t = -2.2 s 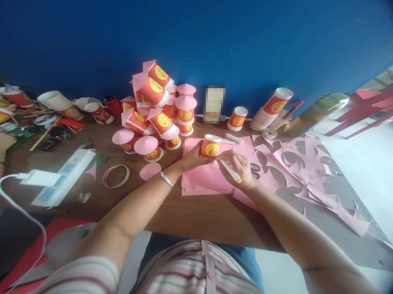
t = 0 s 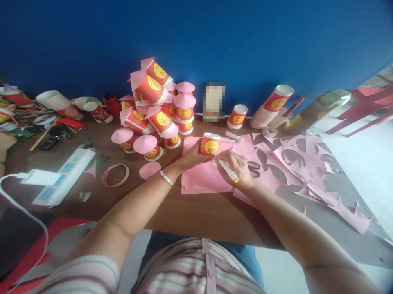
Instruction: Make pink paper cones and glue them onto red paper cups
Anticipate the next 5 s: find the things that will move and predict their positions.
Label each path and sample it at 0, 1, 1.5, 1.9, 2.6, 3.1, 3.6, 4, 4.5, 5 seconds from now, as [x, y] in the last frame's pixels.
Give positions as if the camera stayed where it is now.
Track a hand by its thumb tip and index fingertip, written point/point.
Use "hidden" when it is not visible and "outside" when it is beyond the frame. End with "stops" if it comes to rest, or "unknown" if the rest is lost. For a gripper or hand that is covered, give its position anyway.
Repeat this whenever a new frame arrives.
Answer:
white marker with orange end: [227, 170] [224, 171] [227, 170] [226, 170] [227, 168] [229, 168] [234, 160] [227, 159] [223, 164] [226, 164]
right hand: [218, 160]/[215, 159] [215, 162]/[212, 160] [218, 160]/[214, 159] [217, 160]/[213, 158] [219, 159]/[214, 156] [221, 158]/[217, 157] [227, 153]/[221, 149] [223, 155]/[219, 149] [219, 158]/[215, 158] [222, 157]/[217, 155]

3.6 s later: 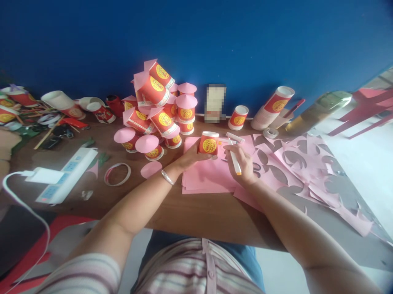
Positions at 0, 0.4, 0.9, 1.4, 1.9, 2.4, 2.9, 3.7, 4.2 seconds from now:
white marker with orange end: [235, 161] [228, 160] [224, 164] [227, 164] [227, 164] [227, 171] [228, 176] stops
right hand: [228, 153]/[222, 150] [224, 155]/[220, 150] [220, 159]/[216, 158] [223, 157]/[218, 156] [222, 158]/[217, 155] [218, 163]/[213, 154] [219, 165]/[215, 164] stops

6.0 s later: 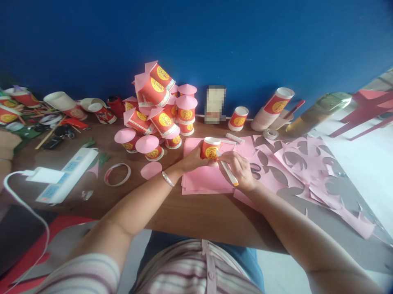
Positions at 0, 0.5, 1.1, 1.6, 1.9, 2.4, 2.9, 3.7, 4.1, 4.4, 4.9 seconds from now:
white marker with orange end: [229, 173] [228, 174] [228, 173] [227, 175] [226, 175] [225, 177] [224, 177] [225, 176] [225, 176] [225, 175] [234, 159]
left hand: [219, 161]/[216, 146] [217, 161]/[214, 145] [218, 161]/[214, 146] [217, 160]/[214, 145] [218, 160]/[215, 145] [217, 160]/[214, 144] [219, 161]/[215, 146] [218, 160]/[214, 144] [218, 160]/[214, 144] [218, 160]/[214, 144] [212, 156]/[214, 143]
right hand: [221, 163]/[217, 159] [220, 163]/[216, 162] [221, 163]/[217, 161] [220, 164]/[215, 163] [219, 165]/[215, 164] [218, 166]/[214, 166] [216, 166]/[212, 167] [218, 166]/[214, 165] [218, 166]/[213, 164] [219, 165]/[214, 163] [227, 155]/[222, 151]

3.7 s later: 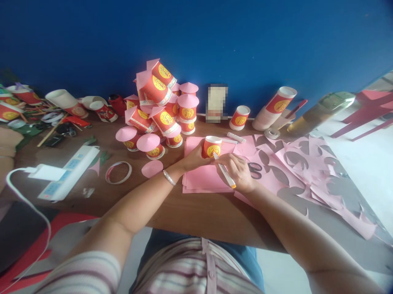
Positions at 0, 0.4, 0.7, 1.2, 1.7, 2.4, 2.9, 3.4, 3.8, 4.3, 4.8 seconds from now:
red paper cup: [212, 148] [212, 148] [212, 148] [209, 146] [207, 144] [209, 143] [206, 142] [207, 146] [210, 147] [211, 151] [210, 156]
white marker with orange end: [226, 175] [226, 175] [227, 174] [235, 158] [228, 161] [226, 164] [227, 163] [230, 158] [230, 154] [229, 158] [235, 156]
left hand: [219, 159]/[215, 143] [219, 159]/[215, 143] [219, 159]/[215, 143] [213, 155]/[215, 141] [210, 153]/[214, 141] [203, 139]/[213, 140] [211, 147]/[213, 140] [206, 151]/[215, 141] [216, 156]/[217, 142] [218, 161]/[216, 145] [217, 170]/[215, 147]
right hand: [219, 164]/[215, 164] [220, 165]/[214, 163] [220, 164]/[215, 162] [229, 154]/[223, 150] [224, 159]/[217, 156] [218, 159]/[216, 159] [222, 157]/[216, 154] [224, 154]/[221, 148] [224, 150]/[222, 146] [225, 154]/[221, 149] [226, 150]/[224, 145]

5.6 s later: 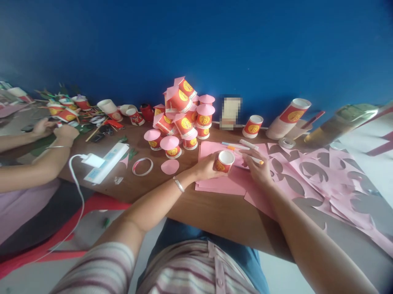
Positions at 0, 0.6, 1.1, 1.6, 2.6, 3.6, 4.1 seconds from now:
white marker with orange end: [254, 159] [262, 153] [266, 149] [262, 147] [254, 148] [251, 149] [251, 149]
orange marker cap: [232, 149] [232, 149] [228, 147] [231, 147] [239, 146] stops
white glue stick: [247, 145] [247, 145] [247, 145] [247, 145] [247, 145] [247, 145] [244, 136]
left hand: [228, 176]/[229, 155] [223, 151]/[228, 146] [226, 149]/[228, 148] [233, 149]/[230, 146] [218, 155]/[226, 151] [219, 174]/[227, 157] [217, 150]/[216, 145]
right hand: [243, 154]/[239, 153] [250, 150]/[246, 148] [253, 148]/[252, 150] [252, 147]/[251, 151] [254, 154]/[248, 151] [259, 140]/[256, 142] [247, 141]/[245, 143]

